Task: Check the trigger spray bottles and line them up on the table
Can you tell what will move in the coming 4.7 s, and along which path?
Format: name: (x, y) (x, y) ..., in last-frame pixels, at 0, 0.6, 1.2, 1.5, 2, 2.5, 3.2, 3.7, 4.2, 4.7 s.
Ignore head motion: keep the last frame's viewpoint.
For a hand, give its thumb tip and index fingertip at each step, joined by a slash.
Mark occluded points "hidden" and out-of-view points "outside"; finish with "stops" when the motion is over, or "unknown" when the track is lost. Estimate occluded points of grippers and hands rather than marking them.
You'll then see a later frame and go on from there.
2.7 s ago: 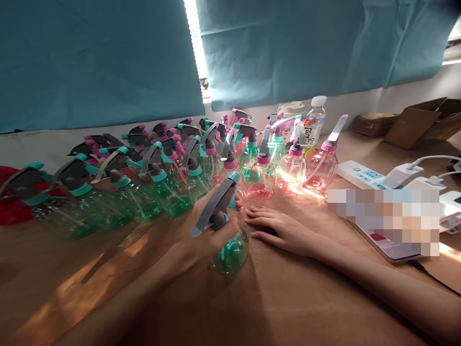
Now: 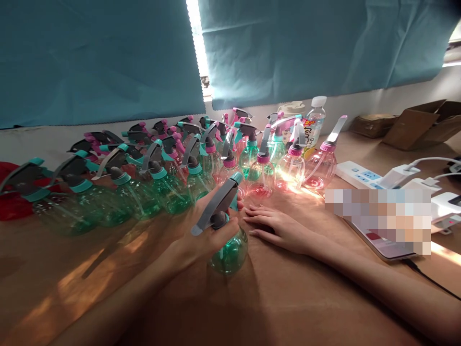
green spray bottle with grey and teal trigger: (225, 231) (229, 227) (211, 250) (140, 276) outside (14, 229) (13, 229) (8, 216) stops
green spray bottle with grey and teal trigger: (52, 201) (52, 201) (52, 201) (52, 201) (52, 201) (59, 219) (44, 230) (39, 306) (180, 283) (215, 240)
left hand: (238, 219)/(238, 208) (248, 217)/(235, 178) (227, 246)/(220, 221) (149, 270)/(153, 253) outside (14, 215)/(7, 215) (7, 215)/outside (32, 313)/(43, 272) (201, 250)/(202, 228) (229, 214)/(234, 200)
right hand: (253, 235)/(243, 223) (253, 234)/(243, 224) (238, 252)/(235, 255) (196, 264)/(186, 254) (31, 256)/(57, 222) (36, 232)/(66, 206) (23, 256)/(61, 220) (47, 336)/(71, 275) (186, 330)/(182, 267) (243, 240)/(233, 226)

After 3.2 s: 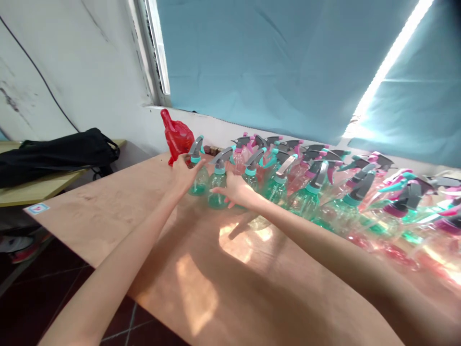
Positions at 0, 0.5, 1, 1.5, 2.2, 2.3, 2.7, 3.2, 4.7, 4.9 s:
green spray bottle with grey and teal trigger: (219, 180) (266, 237) (423, 302) (450, 281) (404, 251) (406, 251) (410, 250) (407, 251) (400, 250) (407, 251)
left hand: (203, 160)/(193, 156) (274, 242)/(266, 215) outside/(459, 264) outside (422, 240)/(435, 230) (424, 241)/(436, 228) (432, 242)/(442, 227) (418, 240)/(426, 237) (419, 248)/(428, 225) (427, 247)/(439, 234)
right hand: (210, 191)/(222, 178) (263, 262)/(263, 225) outside/(383, 283) (408, 293)/(382, 266) (374, 271)/(354, 258) (372, 268)/(352, 255) stops

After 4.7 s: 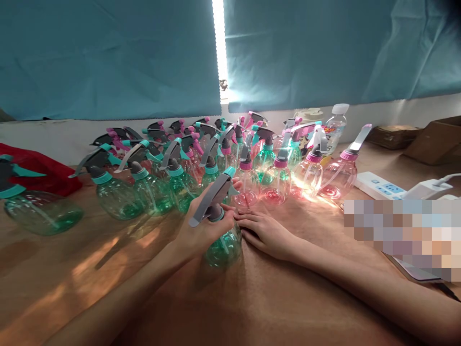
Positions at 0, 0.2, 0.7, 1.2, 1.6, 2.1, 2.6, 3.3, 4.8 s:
left hand: (233, 212)/(240, 187) (234, 210)/(244, 193) (234, 213)/(240, 186) (232, 212)/(240, 188) (230, 212)/(236, 199) (233, 212)/(242, 190) (234, 208)/(239, 190) (232, 208)/(238, 188) unknown

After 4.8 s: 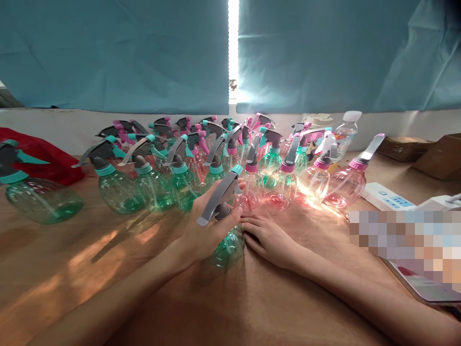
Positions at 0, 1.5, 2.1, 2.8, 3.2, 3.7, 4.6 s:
right hand: (242, 236)/(231, 230) (242, 235)/(230, 229) (242, 235)/(230, 230) (247, 238)/(236, 230) (258, 243)/(248, 230) stops

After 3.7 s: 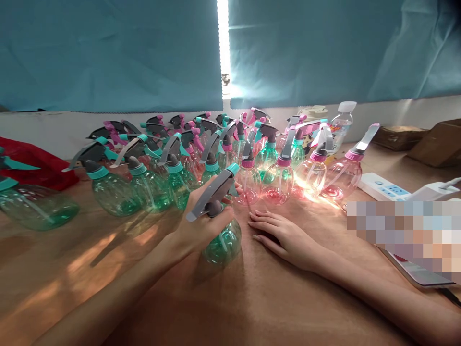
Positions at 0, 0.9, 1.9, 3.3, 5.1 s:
green spray bottle with grey and teal trigger: (219, 221) hidden (221, 217) (221, 225) (99, 255)

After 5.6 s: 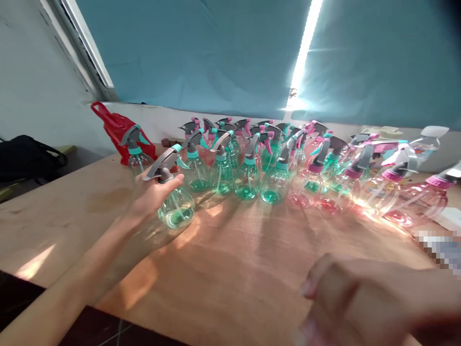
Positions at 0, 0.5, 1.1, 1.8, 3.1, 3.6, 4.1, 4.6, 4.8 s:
green spray bottle with grey and teal trigger: (172, 191) (161, 174) (167, 167) (168, 158) stops
green spray bottle with grey and teal trigger: (195, 163) (195, 163) (193, 165) (194, 166) (274, 218) (294, 207) stops
left hand: (180, 175)/(176, 171) (165, 156)/(162, 156) (171, 150)/(168, 151) (161, 167)/(143, 148) (287, 201)/(297, 186) (311, 194)/(321, 180) (308, 196)/(321, 179) (309, 196)/(320, 181) (308, 195)/(324, 180)

